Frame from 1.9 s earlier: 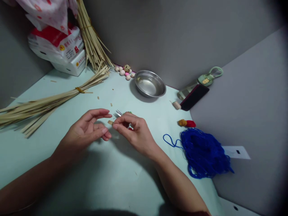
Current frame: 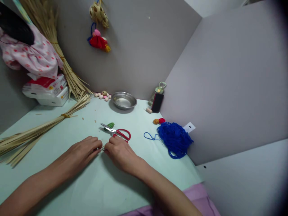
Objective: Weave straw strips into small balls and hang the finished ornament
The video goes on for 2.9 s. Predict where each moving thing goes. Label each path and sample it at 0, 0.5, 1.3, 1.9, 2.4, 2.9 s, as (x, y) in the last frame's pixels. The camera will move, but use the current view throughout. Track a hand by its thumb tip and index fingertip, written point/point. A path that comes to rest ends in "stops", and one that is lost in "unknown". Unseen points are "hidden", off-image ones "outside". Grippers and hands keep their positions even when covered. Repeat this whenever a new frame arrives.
small woven straw piece: (103, 148) (104, 146) (105, 141) (104, 145) stops
left hand: (100, 148)/(99, 153) (103, 145)/(100, 151) (106, 139)/(104, 145) (103, 134)/(104, 141) (103, 134)/(106, 135) (106, 138)/(106, 145)
right hand: (106, 149)/(107, 153) (103, 146)/(103, 147) (103, 145)/(106, 149) (106, 135)/(107, 139) (101, 144)/(106, 143) (102, 143)/(108, 141)

